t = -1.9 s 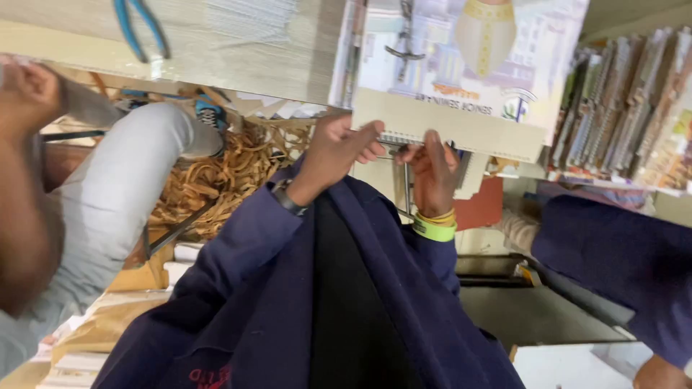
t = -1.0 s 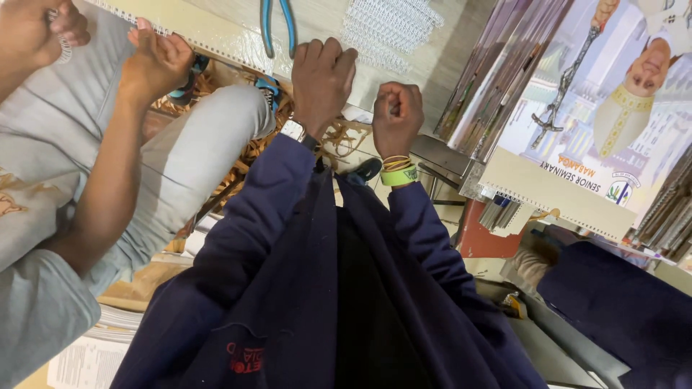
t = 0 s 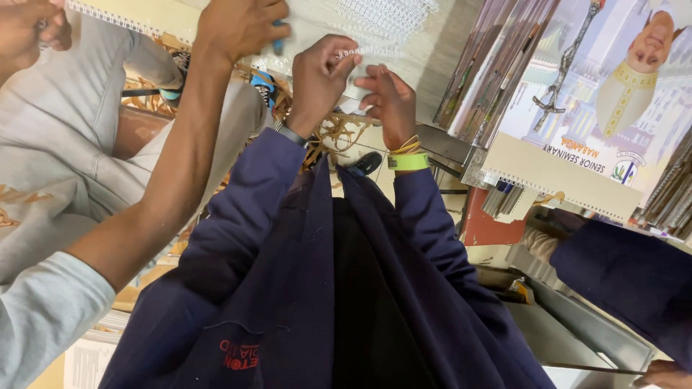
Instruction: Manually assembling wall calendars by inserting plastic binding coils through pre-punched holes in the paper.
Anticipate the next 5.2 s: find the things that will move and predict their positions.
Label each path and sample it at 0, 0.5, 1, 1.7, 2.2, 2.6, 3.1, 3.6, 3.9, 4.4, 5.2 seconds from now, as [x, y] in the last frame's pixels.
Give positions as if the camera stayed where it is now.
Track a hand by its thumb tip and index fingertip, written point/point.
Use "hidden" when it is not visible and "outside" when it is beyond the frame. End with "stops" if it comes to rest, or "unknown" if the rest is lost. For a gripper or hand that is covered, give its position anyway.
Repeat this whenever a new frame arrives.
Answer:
pope wall calendar with cardboard strip: [600, 86] [600, 86] [600, 86] [600, 86] [600, 86] [600, 86] [640, 69] [616, 72] stops
white binding coil: [370, 52] [383, 90] [411, 94] [421, 90] [416, 134] [533, 220] [653, 172] [381, 153] [370, 148] [361, 148] [364, 146]
left hand: [357, 56]/[357, 50] [367, 63]/[369, 51] [383, 49]/[379, 39] [386, 46]/[382, 43] [361, 72]/[370, 60] [418, 157]/[422, 156] [502, 174]/[494, 169] [381, 154]/[384, 152] [378, 146]/[370, 142] [366, 135]/[354, 130] [378, 154]/[373, 146]
right hand: [380, 67]/[367, 68] [384, 74]/[376, 73] [404, 80]/[420, 66] [414, 91]/[430, 76] [416, 143]/[422, 127] [528, 229]/[525, 213] [646, 174]/[638, 153] [403, 165]/[394, 153] [381, 160]/[378, 147] [367, 155]/[366, 142] [375, 142]/[369, 132]

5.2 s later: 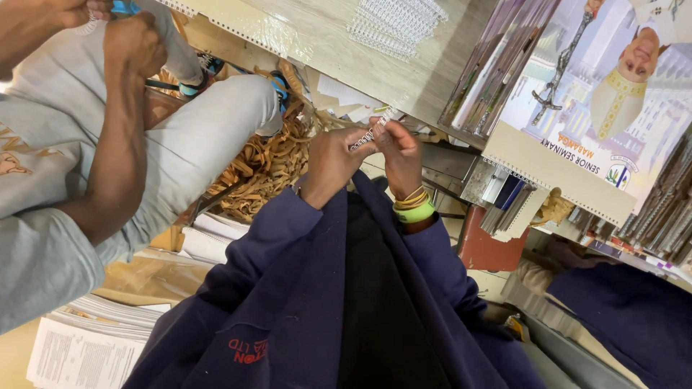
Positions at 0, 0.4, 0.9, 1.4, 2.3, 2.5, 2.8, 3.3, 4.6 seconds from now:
white binding coil: [368, 135] [368, 117] [359, 114] outside [299, 6] outside outside [295, 1] [371, 48]
left hand: [381, 140]/[376, 133] [360, 132]/[355, 153] [356, 127]/[349, 129] [294, 89]/[293, 86] [278, 12]/[277, 2] [266, 32]/[267, 13] [261, 32]/[266, 17] [294, 17]/outside [353, 70]/[363, 38]
right hand: [378, 129]/[374, 121] [370, 132]/[368, 121] [372, 121]/[363, 112] outside [308, 7]/outside outside outside [305, 26]/[307, 30] [387, 63]/[389, 53]

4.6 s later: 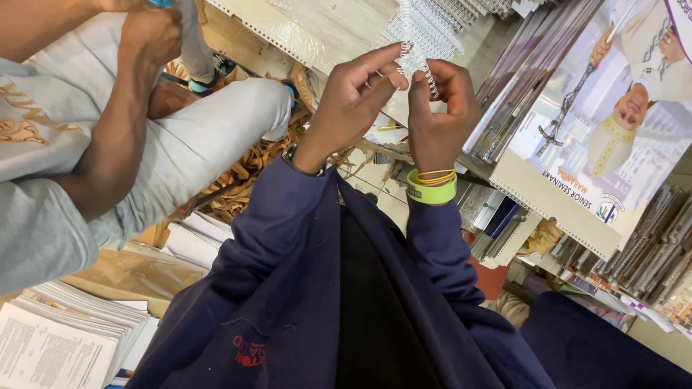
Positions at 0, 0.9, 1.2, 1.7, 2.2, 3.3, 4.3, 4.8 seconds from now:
pope wall calendar with cardboard strip: [611, 113] [611, 113] [611, 113] [611, 113] [611, 113] [579, 169] [574, 172] [572, 172]
white binding coil: [414, 56] [455, 93] [459, 109] [471, 128] [402, 197] [584, 263] [601, 256] [598, 244]
left hand: [397, 74]/[407, 47] [451, 103]/[441, 74] [452, 113]/[451, 83] [468, 127]/[465, 110] [406, 102]/[407, 96] [571, 210]/[546, 221] [570, 208]/[544, 219] [560, 219]/[539, 220]
right hand: [427, 72]/[429, 63] [465, 117]/[461, 102] [474, 129]/[463, 106] [468, 144]/[473, 130] [420, 198]/[408, 185] [596, 261]/[588, 256] [595, 233]/[594, 237] [587, 227]/[590, 232]

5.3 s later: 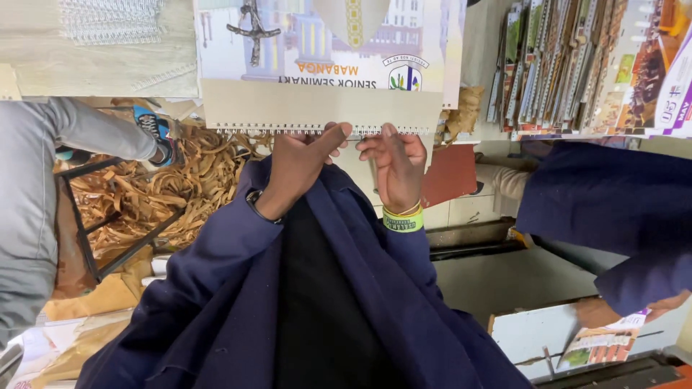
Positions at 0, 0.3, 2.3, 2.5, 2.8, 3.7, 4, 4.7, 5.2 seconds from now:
left hand: [345, 135]/[336, 141] [353, 131]/[346, 142] outside outside outside [367, 85]/[370, 64] [370, 89]/[368, 66] outside/[338, 9] [259, 9]/outside
right hand: [389, 131]/[389, 142] [412, 130]/[407, 144] unknown

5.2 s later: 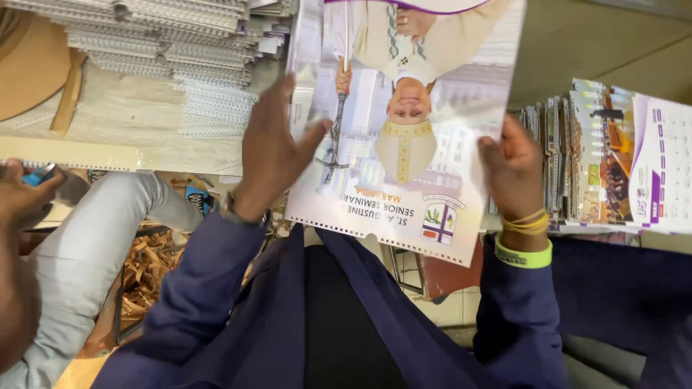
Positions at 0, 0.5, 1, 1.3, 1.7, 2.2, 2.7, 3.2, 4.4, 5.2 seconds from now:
pope wall calendar: [400, 108] [471, 45] [398, 101] [366, 107] [358, 141] [358, 144] [375, 115] [362, 105] [359, 144] [352, 146]
punched cardboard strip: hidden hidden hidden hidden hidden [486, 174] [363, 195] [362, 192] [354, 193] [344, 196]
left hand: [342, 140]/[311, 94] [340, 53]/[348, 6] [329, 122]/[304, 135] [311, 164]/[309, 178] [293, 183]/[295, 193] [296, 182]/[300, 193] [284, 194]/[296, 190] [283, 192]/[297, 190] [277, 192]/[291, 191] [282, 204]/[284, 193]
right hand: [480, 141]/[477, 109] [521, 104]/[561, 77] [469, 120]/[474, 100] [432, 120]/[431, 110] [450, 197]/[454, 200] [466, 213]/[482, 209] [407, 214]/[401, 176] [345, 254]/[330, 251] [331, 215]/[328, 217] [345, 211]/[337, 221]

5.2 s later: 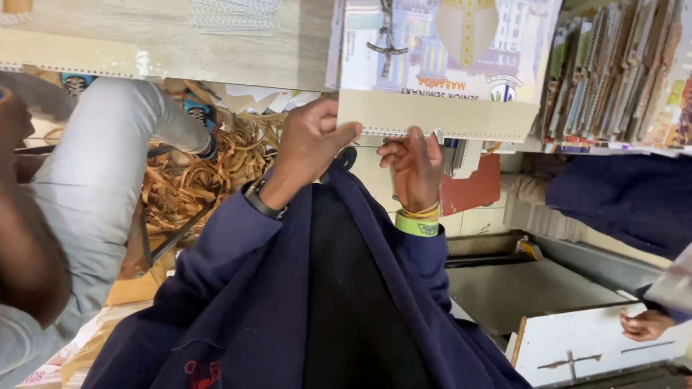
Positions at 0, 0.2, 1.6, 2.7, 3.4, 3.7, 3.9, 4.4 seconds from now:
pope wall calendar: [446, 49] [440, 47] outside [450, 50] [435, 54] [428, 51] [432, 50] outside
punched cardboard strip: [438, 117] [432, 116] [435, 114] [436, 115] [423, 119] [414, 113] [418, 111] [445, 120]
white binding coil: hidden hidden hidden [498, 154] [469, 139] [470, 135] [471, 132] [486, 142]
left hand: [360, 126]/[358, 112] [359, 130]/[359, 125] [373, 130]/[374, 145] [440, 127]/[447, 140] [443, 145]/[433, 148] [444, 141]/[435, 146] [447, 133]/[436, 142] [369, 108]/[367, 121]
right hand: [416, 133]/[408, 145] [411, 132]/[416, 142] [247, 83]/[248, 73] [487, 146]/[474, 151] [471, 138]/[470, 148] [484, 135]/[481, 143] [500, 127]/[486, 144] [504, 132]/[483, 163]

